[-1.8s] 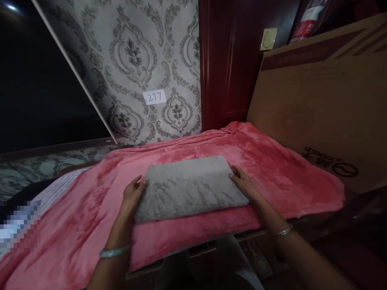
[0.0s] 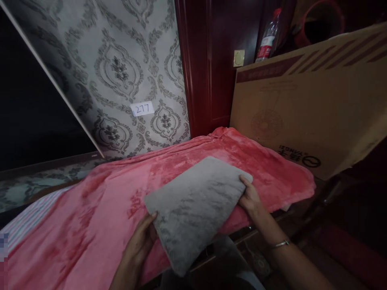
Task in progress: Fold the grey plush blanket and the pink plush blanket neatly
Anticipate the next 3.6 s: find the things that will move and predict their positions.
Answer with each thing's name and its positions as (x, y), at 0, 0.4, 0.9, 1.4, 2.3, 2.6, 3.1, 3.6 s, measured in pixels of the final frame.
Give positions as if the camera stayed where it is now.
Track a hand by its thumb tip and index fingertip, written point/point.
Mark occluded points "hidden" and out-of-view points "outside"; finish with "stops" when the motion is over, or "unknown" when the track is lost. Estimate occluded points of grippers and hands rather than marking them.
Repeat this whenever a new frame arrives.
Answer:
grey plush blanket: (195, 208) (195, 207) (192, 207) (207, 213) (246, 203) (377, 212) outside outside
left hand: (161, 213)/(162, 203) (160, 211)/(161, 204) (162, 212)/(161, 202) (166, 212)/(169, 207) (224, 180)/(221, 176) (344, 165)/(321, 160) outside outside
right hand: (236, 174)/(230, 175) (227, 188)/(225, 185) (220, 193)/(218, 190) (237, 193)/(232, 192) (291, 201)/(282, 182) outside unknown

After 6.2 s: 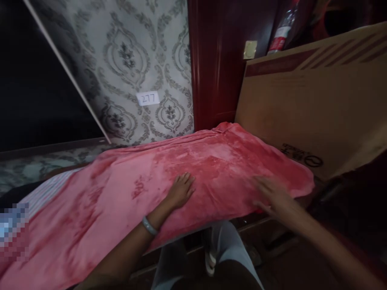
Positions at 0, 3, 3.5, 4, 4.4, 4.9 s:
pink plush blanket: (169, 187) (177, 184) (177, 184) (180, 187) (166, 185) (174, 175)
left hand: (194, 189)/(194, 178) (18, 248)/(15, 251) outside outside (155, 172)/(153, 162) (184, 172)/(185, 166)

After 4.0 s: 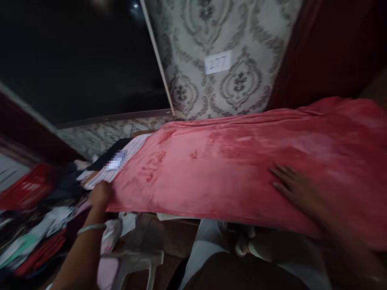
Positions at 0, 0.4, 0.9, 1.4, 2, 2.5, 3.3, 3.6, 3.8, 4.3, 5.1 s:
pink plush blanket: (233, 168) (222, 162) (236, 154) (243, 151) (256, 145) (249, 165) stops
left hand: (110, 182)/(109, 186) (213, 146)/(211, 135) (246, 154)/(248, 147) (244, 153)/(246, 147) (245, 153)/(246, 147) (247, 154)/(248, 147) (248, 155)/(244, 145) (247, 155)/(241, 145) (243, 155)/(236, 145) (203, 162)/(198, 153) (205, 175)/(201, 161)
right hand: (272, 182)/(268, 168) (269, 176)/(266, 162) outside unknown

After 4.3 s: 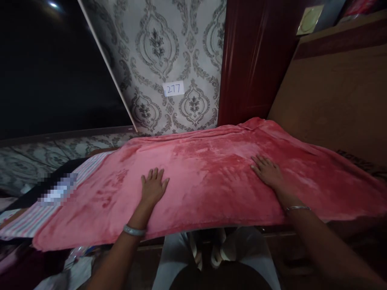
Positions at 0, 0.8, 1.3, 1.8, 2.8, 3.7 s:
left hand: (166, 179)/(162, 170) (167, 191)/(164, 178) (163, 191)/(157, 180) (179, 183)/(176, 171) (206, 169)/(203, 160) (220, 162)/(213, 154)

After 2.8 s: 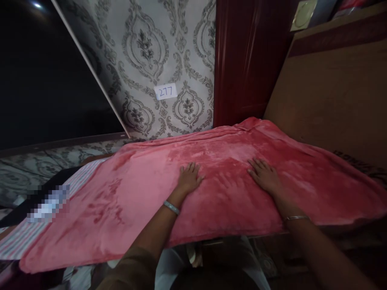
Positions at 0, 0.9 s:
left hand: (202, 176)/(199, 166) (216, 167)/(209, 159)

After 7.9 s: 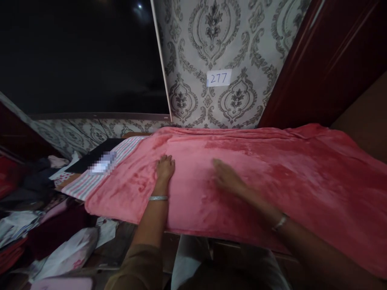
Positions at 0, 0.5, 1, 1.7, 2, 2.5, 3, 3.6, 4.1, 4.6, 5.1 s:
left hand: (173, 160)/(171, 157) (172, 161)/(171, 157) (172, 161)/(172, 157) (172, 160)/(171, 156) (172, 160)/(171, 156) (172, 160)/(171, 156) (172, 160)/(171, 156) (172, 160)/(172, 157) (173, 159)/(172, 157) (228, 170)/(226, 161) (246, 174)/(240, 163)
right hand: (213, 176)/(212, 162) (189, 183)/(191, 169) (211, 176)/(213, 165) (202, 175)/(205, 164) (221, 169)/(226, 160) (183, 174)/(186, 162) (211, 164)/(215, 155) (189, 185)/(191, 171) (233, 171)/(228, 163) (271, 163)/(265, 169) (272, 163)/(264, 168)

